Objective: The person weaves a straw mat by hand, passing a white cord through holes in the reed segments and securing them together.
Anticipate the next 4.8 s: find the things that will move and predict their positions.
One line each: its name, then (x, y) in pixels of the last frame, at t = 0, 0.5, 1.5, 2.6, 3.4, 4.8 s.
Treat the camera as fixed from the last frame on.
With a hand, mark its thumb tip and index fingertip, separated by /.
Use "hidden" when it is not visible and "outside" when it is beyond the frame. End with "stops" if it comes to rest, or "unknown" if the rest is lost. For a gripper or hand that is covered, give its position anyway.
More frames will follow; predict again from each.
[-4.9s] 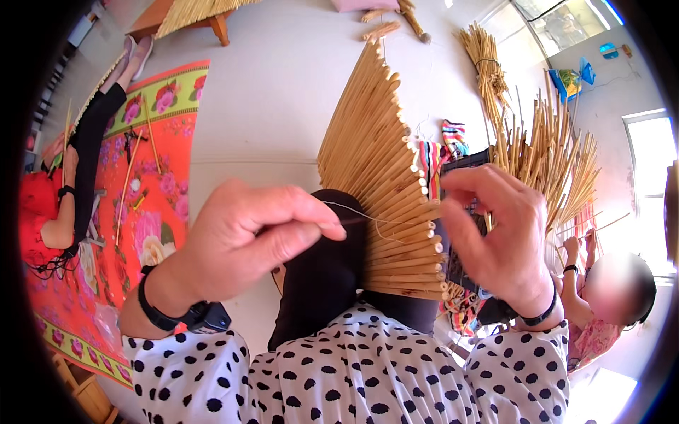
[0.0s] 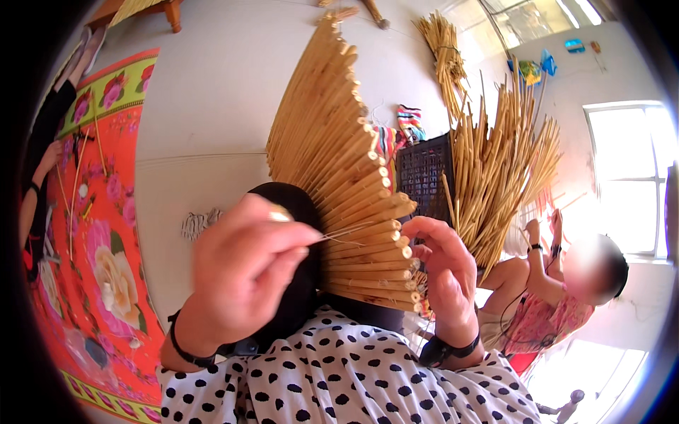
woven reed mat: (337, 175) (327, 163) (330, 161) (348, 170) (341, 165) (339, 167)
long metal needle: (345, 231) (363, 236) (364, 236) hidden hidden hidden
left hand: (292, 242)/(303, 234) (321, 245)/(338, 231) (329, 250)/(343, 234) (281, 264)/(306, 247) (264, 264)/(282, 249) (264, 267)/(274, 254)
right hand: (442, 283)/(414, 221) (427, 320)/(404, 224) (427, 318)/(406, 222) (375, 329)/(375, 237) (370, 328)/(372, 260) (376, 326)/(367, 260)

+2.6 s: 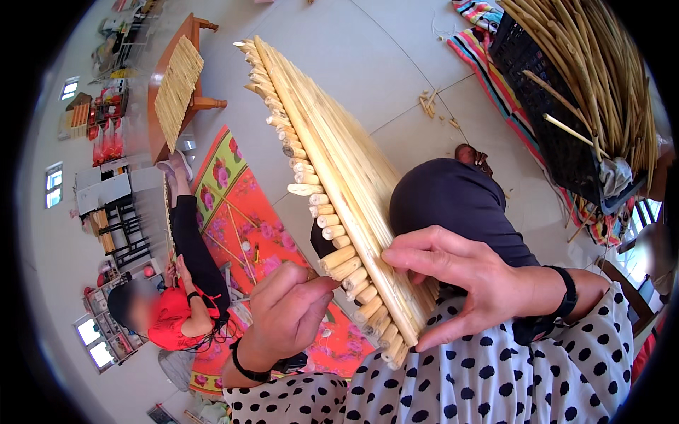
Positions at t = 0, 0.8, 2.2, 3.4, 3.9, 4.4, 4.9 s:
woven reed mat: (339, 191) (333, 187) (331, 192) (330, 188) (331, 186) (337, 171) (335, 175)
left hand: (329, 291)/(332, 280) (313, 296)/(314, 287) (311, 300)/(310, 291) (319, 290)/(336, 267) (318, 300)/(317, 280) (322, 288)/(319, 292) (322, 283)/(330, 267)
right hand: (422, 346)/(385, 259) (418, 344)/(379, 291) (414, 346)/(375, 291) (416, 342)/(374, 287) (417, 340)/(373, 283) (416, 335)/(377, 279) (417, 333)/(379, 274)

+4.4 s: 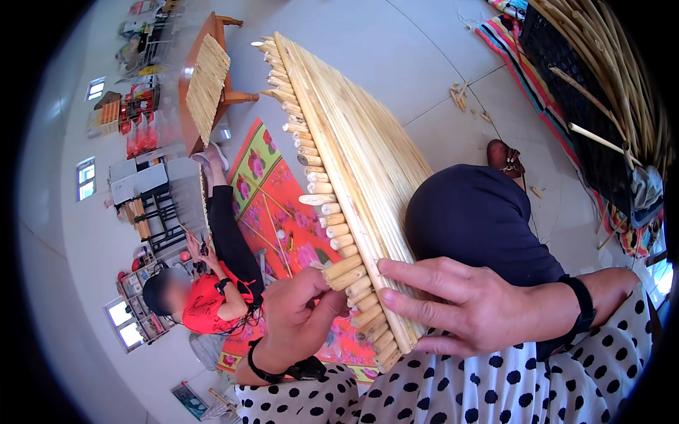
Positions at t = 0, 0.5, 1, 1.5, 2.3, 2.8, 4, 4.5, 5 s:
woven reed mat: (352, 180) (349, 185) (352, 197) (351, 202) (373, 218) (325, 240) (384, 196) (381, 177) (363, 222)
long metal needle: hidden hidden (404, 271) (407, 278) (372, 293) (372, 293) (372, 293) hidden hidden
left hand: (338, 290)/(334, 293) (337, 286)/(346, 271) (344, 281)/(340, 271) (340, 298)/(332, 271) (359, 202)/(374, 179) (337, 227)/(328, 222) (397, 215)/(386, 202) (417, 206)/(393, 192) (432, 236)/(394, 228)
right hand: (422, 342)/(384, 289) (423, 340)/(386, 285) (428, 341)/(388, 289) (428, 349)/(392, 291) (438, 319)/(413, 286) (430, 304)/(386, 291) (458, 156)/(480, 110) (408, 115)/(420, 96) (308, 237)/(309, 153)

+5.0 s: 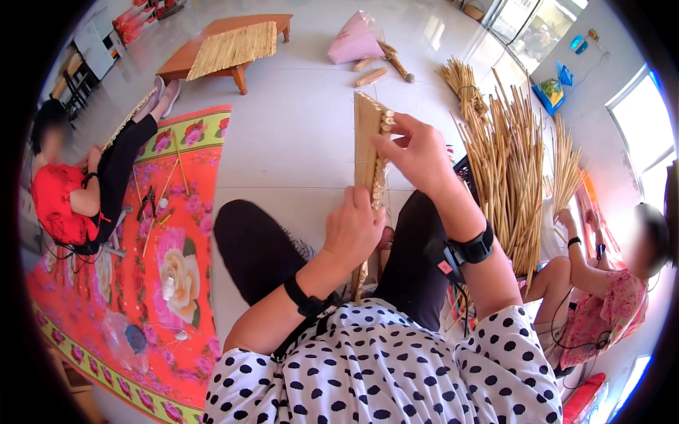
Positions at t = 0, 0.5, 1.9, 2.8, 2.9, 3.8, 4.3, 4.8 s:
woven reed mat: (368, 170) (344, 162) (369, 156) (356, 139) (353, 139) (366, 144) (362, 144) (357, 139)
white cord: (301, 233) (301, 233) hidden (349, 212) (348, 215) (329, 219) (324, 206) (331, 229)
left hand: (379, 211)/(364, 194) (349, 219)/(327, 203) (351, 231)/(345, 212) (325, 174)/(329, 170) (314, 176)/(316, 172) (268, 183)/(267, 175) (275, 143)/(272, 138) (224, 207)/(222, 208)
right hand: (376, 141)/(388, 122) (362, 182)/(361, 161) (360, 190)/(384, 164) (348, 198)/(361, 185) (346, 199)/(358, 186) (357, 188)/(374, 180) (354, 185)/(370, 177) (347, 187)/(362, 179)

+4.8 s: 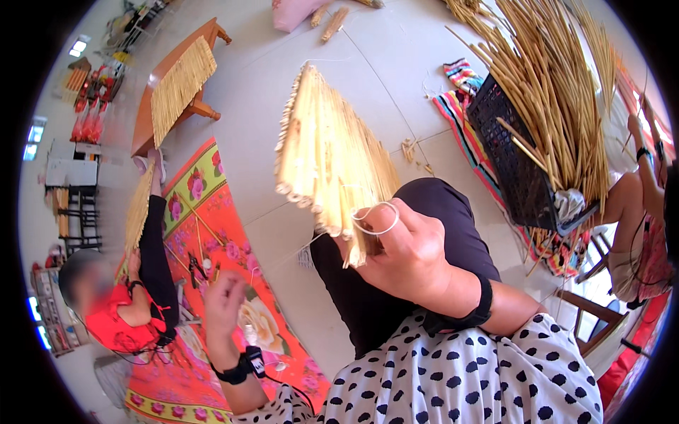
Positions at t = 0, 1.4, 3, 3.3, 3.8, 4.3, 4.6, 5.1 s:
woven reed mat: (334, 159) (337, 160) (345, 171) (321, 149) (328, 169) (337, 164) (342, 151) (343, 145)
white cord: (373, 217) (337, 210) (252, 255) (256, 237) (262, 212) (305, 201) (329, 195) (325, 194)
left hand: (245, 286)/(245, 286) (181, 255)/(195, 272) (218, 223)/(252, 236) (224, 228)/(257, 243) (263, 216)/(279, 223) (333, 240)/(336, 211) (318, 230)/(320, 227) (309, 224)/(309, 217)
right hand: (354, 233)/(367, 223) (356, 250)/(354, 217) (355, 231)/(398, 219) (346, 197)/(388, 211) (346, 226)/(377, 209) (369, 277)/(360, 196) (359, 271)/(337, 201) (366, 269)/(345, 190)

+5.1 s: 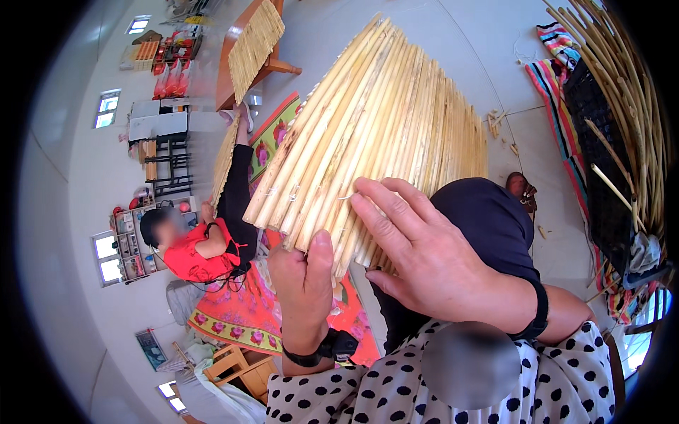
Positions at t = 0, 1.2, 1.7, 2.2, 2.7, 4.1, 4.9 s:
left hand: (317, 232)/(329, 218) (310, 259)/(311, 240) (341, 248)/(338, 242) (336, 245)/(336, 225) (331, 268)/(323, 240) (319, 270)/(313, 239) (309, 256)/(294, 219)
right hand: (380, 274)/(360, 199) (384, 267)/(366, 213) (395, 269)/(385, 213) (394, 274)/(375, 219) (395, 274)/(373, 221) (385, 261)/(353, 231) (386, 266)/(349, 228)

